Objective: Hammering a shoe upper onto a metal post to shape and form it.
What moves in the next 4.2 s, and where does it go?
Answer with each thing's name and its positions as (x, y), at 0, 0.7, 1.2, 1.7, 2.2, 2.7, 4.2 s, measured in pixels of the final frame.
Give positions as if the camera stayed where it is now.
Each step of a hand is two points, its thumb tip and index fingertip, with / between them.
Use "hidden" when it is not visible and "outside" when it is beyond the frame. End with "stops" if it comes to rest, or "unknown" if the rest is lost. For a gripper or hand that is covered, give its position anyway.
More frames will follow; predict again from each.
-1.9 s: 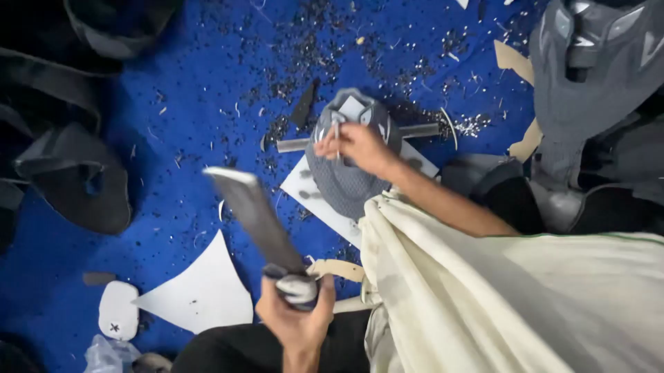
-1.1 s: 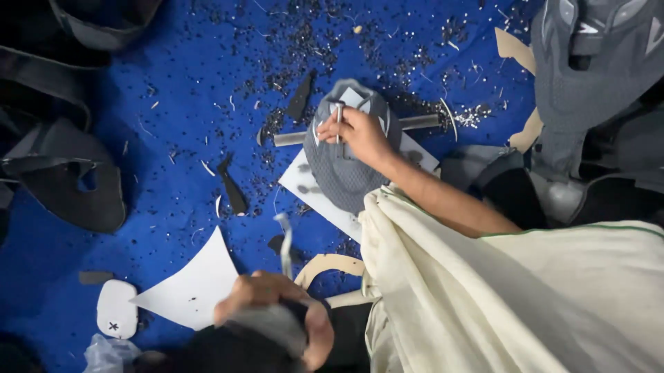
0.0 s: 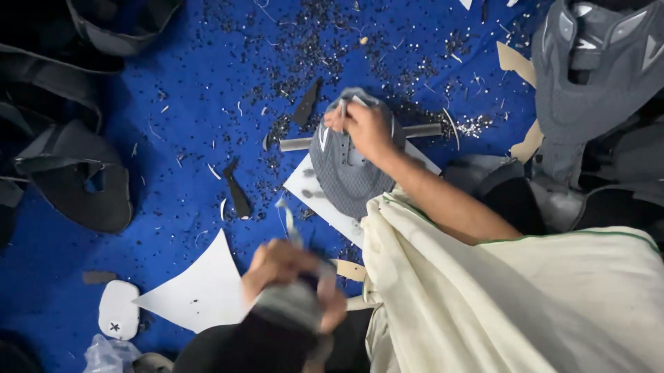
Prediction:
flat metal hammering bar with wrapped handle: (259, 342) (258, 317) (330, 272) (330, 272) (330, 272) (330, 272) (319, 275)
small metal hole punch: (342, 112) (342, 102) (436, 111) outside (490, 158) (415, 141) (368, 132)
gray shoe upper: (594, 75) (594, 75) (594, 75) (594, 75) (404, 88) (345, 148) (378, 152)
left hand: (326, 273)/(281, 268) (341, 237)/(303, 220) (308, 241)/(279, 226) (208, 129)/(189, 111) (303, 198)/(310, 182) (329, 161)/(321, 150) (341, 331)/(308, 290)
right hand: (338, 118)/(338, 122) (338, 109)/(333, 106) (424, 116)/(417, 108) outside (499, 150)/(462, 140) (393, 158)/(387, 133) (364, 140)/(361, 139)

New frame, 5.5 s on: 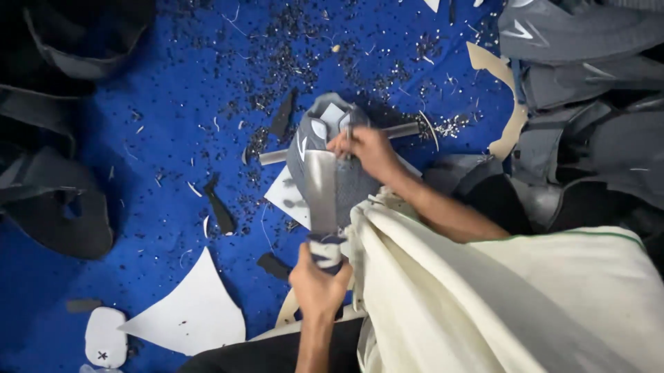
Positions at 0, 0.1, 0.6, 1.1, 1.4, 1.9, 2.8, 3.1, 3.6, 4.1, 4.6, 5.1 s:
flat metal hammering bar with wrapped handle: (324, 212) (294, 213) (304, 206) (317, 207) (232, 346) (278, 232) (226, 372) (292, 216) (291, 215) (302, 210) (270, 211) (316, 290)
small metal hole punch: (349, 140) (348, 115) (354, 110) (357, 107) (347, 105) (330, 124) (324, 140) (326, 131) (329, 117) (326, 118) (316, 119) (423, 109)
left hand: (346, 257)/(324, 246) (336, 260)/(313, 254) (338, 253)/(315, 247) (347, 251)/(324, 241) (318, 268)/(270, 269) (323, 273)/(299, 271) (303, 330)/(256, 312) (326, 256)/(303, 254) (324, 248)/(302, 247) (329, 243)/(309, 234) (329, 225)/(302, 209) (289, 254)/(262, 238)
right hand: (342, 142)/(336, 140) (340, 122)/(335, 127) (343, 116)/(337, 121) (349, 103)/(344, 114) (340, 106)/(336, 107) (323, 128)/(320, 132) (317, 139)/(315, 146) (314, 130)/(312, 135) (319, 118)/(314, 121) (318, 121)/(314, 120) (318, 122)/(313, 116) (419, 106)/(415, 97)

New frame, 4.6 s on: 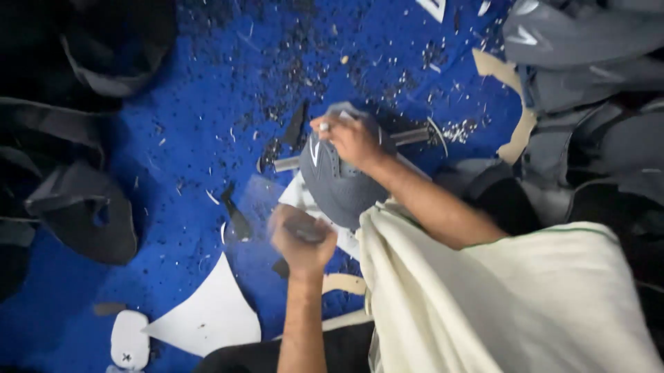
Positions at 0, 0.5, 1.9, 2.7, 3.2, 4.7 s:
flat metal hammering bar with wrapped handle: (282, 216) (326, 294) stops
small metal hole punch: (325, 127) (430, 115) (410, 169) (389, 174) hidden hidden
gray shoe upper: (576, 33) (576, 33) (358, 182) (348, 157) (354, 159) (348, 165)
left hand: (338, 229)/(312, 213) (301, 258)/(274, 242) (328, 205)/(317, 177) (318, 200)/(340, 175) (359, 220)/(356, 191) (314, 181)/(298, 169)
right hand: (327, 130)/(322, 125) (425, 112)/(421, 104) (376, 207)/(368, 188) (397, 171)/(365, 152) (393, 201)/(369, 177) (424, 153)/(417, 129)

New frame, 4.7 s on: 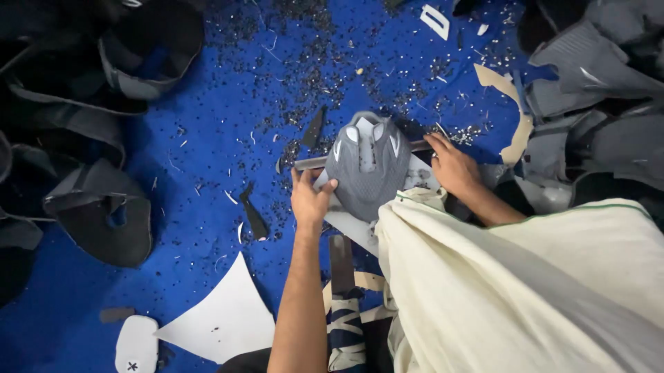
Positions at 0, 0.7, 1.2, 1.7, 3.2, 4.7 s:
flat metal hammering bar with wrapped handle: (343, 293) (343, 293) (339, 301) (320, 329) (371, 196) (315, 227)
small metal hole punch: hidden (431, 131) (370, 151) (377, 162) hidden (369, 126)
left hand: (335, 184)/(318, 173) (345, 254)/(320, 236) (367, 335)/(332, 306) (377, 274)/(364, 257) (387, 236)/(367, 228) (360, 254)/(338, 255)
right hand: (435, 158)/(428, 136) (425, 130)/(416, 123) (367, 156)/(367, 155) (373, 164)/(361, 161) (380, 158)/(371, 151) (362, 128)/(356, 131)

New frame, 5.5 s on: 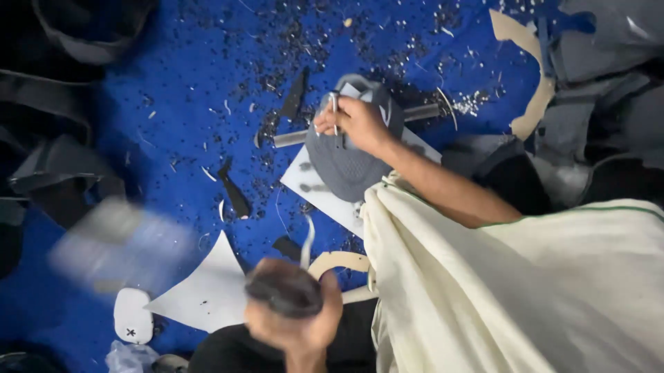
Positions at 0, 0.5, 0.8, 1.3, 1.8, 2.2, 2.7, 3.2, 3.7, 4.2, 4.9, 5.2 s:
flat metal hammering bar with wrapped handle: (207, 269) (212, 256) (323, 185) (326, 172) (232, 333) (321, 273) (338, 267) (338, 267) (338, 267) (338, 267) (338, 266) (324, 271)
small metal hole punch: (335, 113) (338, 102) (338, 100) (337, 97) (336, 93) (424, 58) (418, 61) (520, 99) hidden hidden (371, 119) (366, 124)
gray shoe upper: (351, 145) (351, 145) (351, 145) (351, 145) (351, 145) (351, 145) (324, 51) hidden hidden hidden hidden hidden
gray shoe upper: hidden hidden hidden hidden hidden hidden hidden (563, 53) (370, 53) (367, 138) stops
left hand: (334, 258)/(297, 254) (333, 258)/(299, 256) (344, 223)/(324, 217) (344, 219)/(323, 211) (321, 257)/(271, 247) (332, 309)/(304, 286) (295, 70)/(262, 61) (291, 228)/(285, 214) (312, 98)/(305, 90) (332, 191)/(340, 163) (354, 301)/(321, 260) (352, 320)/(313, 282)
right hand: (327, 115)/(326, 119) (330, 102)/(328, 107) (329, 125)/(323, 123) (332, 113)/(323, 112) (337, 92)/(333, 94) (412, 63)/(402, 55) (406, 63)/(400, 58) (515, 98)/(519, 79) (389, 89)/(397, 55) (411, 161)/(386, 143) (366, 126)/(366, 127) (362, 129)/(359, 132)

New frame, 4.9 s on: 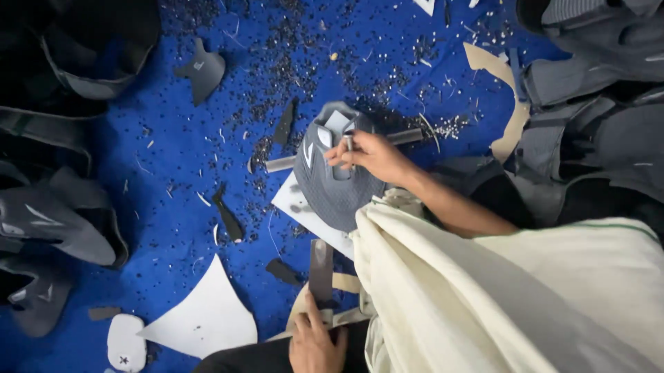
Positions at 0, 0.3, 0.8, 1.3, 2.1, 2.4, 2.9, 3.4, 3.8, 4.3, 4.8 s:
flat metal hammering bar with wrapped handle: (321, 290) (305, 296) (332, 223) (299, 288) (172, 359) (316, 215) (325, 209) (331, 179) (241, 264) (294, 230) (286, 223)
small metal hole punch: (349, 148) (344, 153) (343, 146) (342, 140) (344, 133) (349, 142) (347, 131) (332, 144) (320, 154) (322, 158) (328, 133)
left hand: (338, 325)/(305, 284) (335, 345)/(297, 308) (347, 269)/(323, 257) (334, 331)/(306, 312) (321, 291)/(284, 287) (346, 253)/(322, 240) (347, 253)/(328, 243) (344, 232)/(322, 225) (319, 302)/(286, 294) (328, 266)/(306, 263) (326, 262)/(304, 258)
right hand: (344, 154)/(344, 156) (341, 157)/(339, 160) (355, 173)/(337, 164) (336, 143)/(332, 150) (336, 137)/(332, 140) (340, 140)/(334, 145) (340, 129)/(336, 131) (342, 126)/(335, 123) (312, 157)/(310, 159) (317, 161)/(313, 158) (318, 138)/(315, 140)

